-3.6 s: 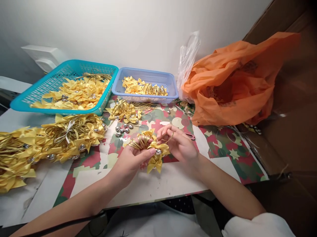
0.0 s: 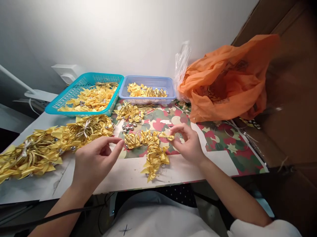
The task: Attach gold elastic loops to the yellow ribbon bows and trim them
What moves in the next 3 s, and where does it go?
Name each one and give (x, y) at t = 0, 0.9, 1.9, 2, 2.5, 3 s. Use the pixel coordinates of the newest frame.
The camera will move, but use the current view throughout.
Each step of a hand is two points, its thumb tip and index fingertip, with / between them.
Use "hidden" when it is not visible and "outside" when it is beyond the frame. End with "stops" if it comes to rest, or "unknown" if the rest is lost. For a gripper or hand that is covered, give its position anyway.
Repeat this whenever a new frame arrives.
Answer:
dark red thread snips: hidden (179, 129) (173, 142) (173, 142) (172, 141) (184, 129)
single yellow ribbon bow with gold loop: (169, 138) (164, 135) (164, 134) (163, 134) (163, 135) (169, 136)
left hand: (127, 147)/(124, 145) (167, 137)/(164, 131) (164, 139)/(161, 143) (163, 139)/(161, 143) (164, 137)/(161, 143) (169, 137)/(164, 136)
right hand: (169, 137)/(170, 133) (181, 130)/(183, 127) (175, 146)/(172, 143) (175, 146)/(171, 144) (176, 143)/(173, 149) (172, 132)/(172, 137)

